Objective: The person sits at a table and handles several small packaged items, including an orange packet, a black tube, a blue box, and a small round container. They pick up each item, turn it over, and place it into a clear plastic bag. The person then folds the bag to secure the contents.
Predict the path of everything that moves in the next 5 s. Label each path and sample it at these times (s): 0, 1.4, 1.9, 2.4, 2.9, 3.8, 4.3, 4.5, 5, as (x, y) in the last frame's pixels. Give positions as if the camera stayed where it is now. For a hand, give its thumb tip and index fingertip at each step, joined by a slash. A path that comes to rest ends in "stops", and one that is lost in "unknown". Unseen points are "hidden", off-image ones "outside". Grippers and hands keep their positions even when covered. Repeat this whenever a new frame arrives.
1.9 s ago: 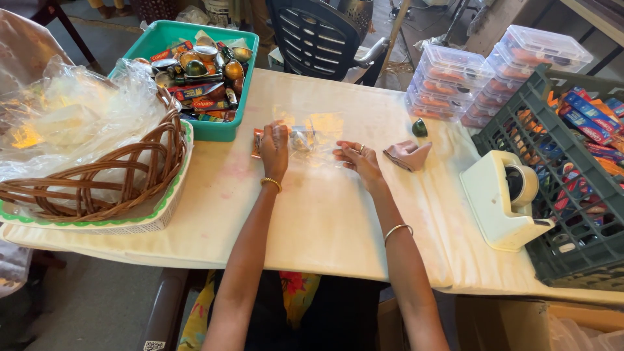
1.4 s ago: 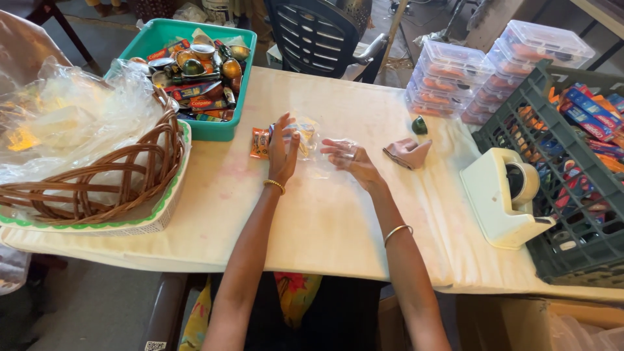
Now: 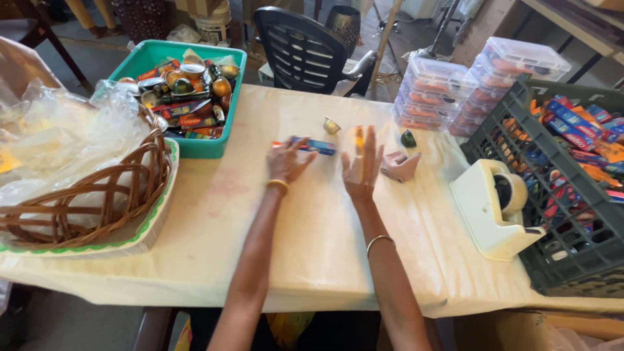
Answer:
clear plastic bag: hidden (272, 139) (264, 140) (259, 142) (259, 142) (254, 150) (278, 144) (291, 140) (303, 142)
blue Colgate toothpaste box: (314, 145) (370, 162) (356, 145) (320, 158) (321, 165) (328, 149) (317, 149) (327, 144) (335, 186)
orange packet: (278, 146) (321, 176) stops
left hand: (317, 155)/(307, 139) (266, 138)/(283, 128) (264, 136)/(266, 126) (257, 136)/(261, 127) (257, 136)/(262, 127) (242, 141)/(256, 133) (278, 141)/(291, 131) (303, 152)/(309, 134) (317, 156)/(320, 139)
right hand: (341, 155)/(357, 129) (311, 166)/(317, 166) (354, 152)/(362, 146) (327, 160)/(330, 153) (324, 167)/(333, 155) (336, 154)/(340, 141) (324, 158)/(338, 148) (327, 154)/(348, 144) (330, 157)/(342, 140)

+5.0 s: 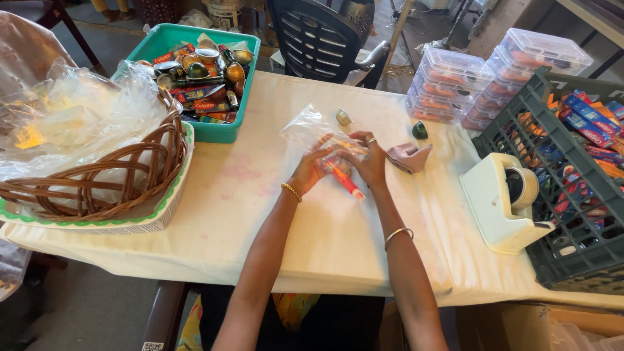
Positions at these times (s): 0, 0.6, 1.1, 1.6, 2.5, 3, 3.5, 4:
clear plastic bag: (314, 135) (301, 136) (299, 132) (296, 135) (281, 121) (288, 130) (310, 130) (313, 166)
blue Colgate toothpaste box: (344, 179) (343, 185) (346, 140) (349, 135) (338, 135) (335, 137) (341, 124) (327, 147)
left hand: (328, 149)/(331, 132) (314, 144)/(310, 134) (314, 152)/(315, 133) (311, 154)/(312, 131) (307, 140)/(309, 132) (314, 141)/(319, 142) (333, 156)/(333, 154) (288, 129)/(287, 127)
right hand: (340, 151)/(353, 134) (344, 195)/(348, 181) (351, 147)/(360, 143) (355, 145)/(367, 135) (351, 148)/(357, 138) (348, 148)/(356, 137) (352, 141)/(361, 133) (344, 157)/(348, 143)

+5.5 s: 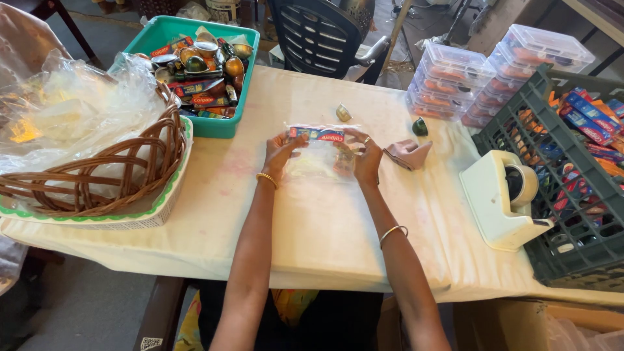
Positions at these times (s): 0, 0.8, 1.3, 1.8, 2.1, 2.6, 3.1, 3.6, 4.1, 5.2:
clear plastic bag: (320, 156) (311, 149) (306, 125) (305, 129) (311, 138) (310, 140) (309, 143) (314, 155) (303, 144) (310, 150)
blue Colgate toothpaste box: (317, 135) (306, 130) (284, 115) (287, 116) (295, 122) (297, 124) (299, 126) (309, 133) (297, 127) (306, 131)
orange packet: (343, 162) (343, 162) (342, 159) (353, 145) (366, 128) (357, 124) (348, 144) (319, 146) (339, 153) (338, 161)
black tube: (369, 174) (369, 174) (369, 174) (369, 174) (369, 174) (369, 174) (369, 174) (369, 174) (369, 174) (370, 135)
left hand: (306, 138)/(304, 139) (296, 136)/(294, 135) (276, 126)/(274, 123) (279, 126)/(279, 125) (287, 127)/(284, 128) (290, 129)/(288, 129) (290, 129)/(288, 129) (301, 134)/(297, 134) (291, 129)/(285, 130) (297, 132)/(294, 128)
right hand: (338, 145)/(342, 130) (346, 139)/(341, 132) (339, 152)/(351, 144) (343, 151)/(349, 143) (379, 129)/(387, 131) (373, 134)/(381, 131) (369, 135)/(365, 133) (340, 148)/(342, 143) (361, 145)/(359, 143) (382, 132)/(389, 131)

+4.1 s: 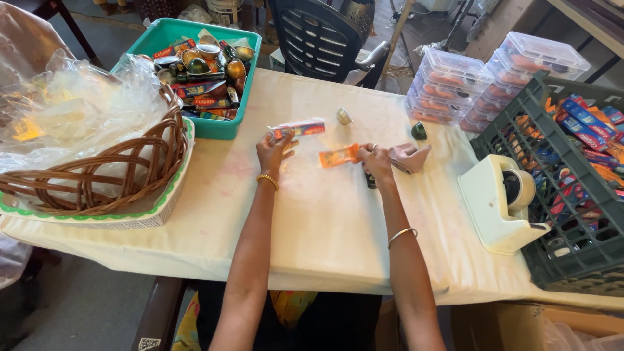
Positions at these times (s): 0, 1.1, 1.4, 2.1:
blue Colgate toothpaste box: (298, 130) (307, 134) stops
black tube: (371, 179) (371, 138) (343, 147) (334, 154)
right hand: (361, 148)/(359, 146) (382, 135)/(389, 134) (360, 143)/(361, 138) (362, 140)/(352, 141)

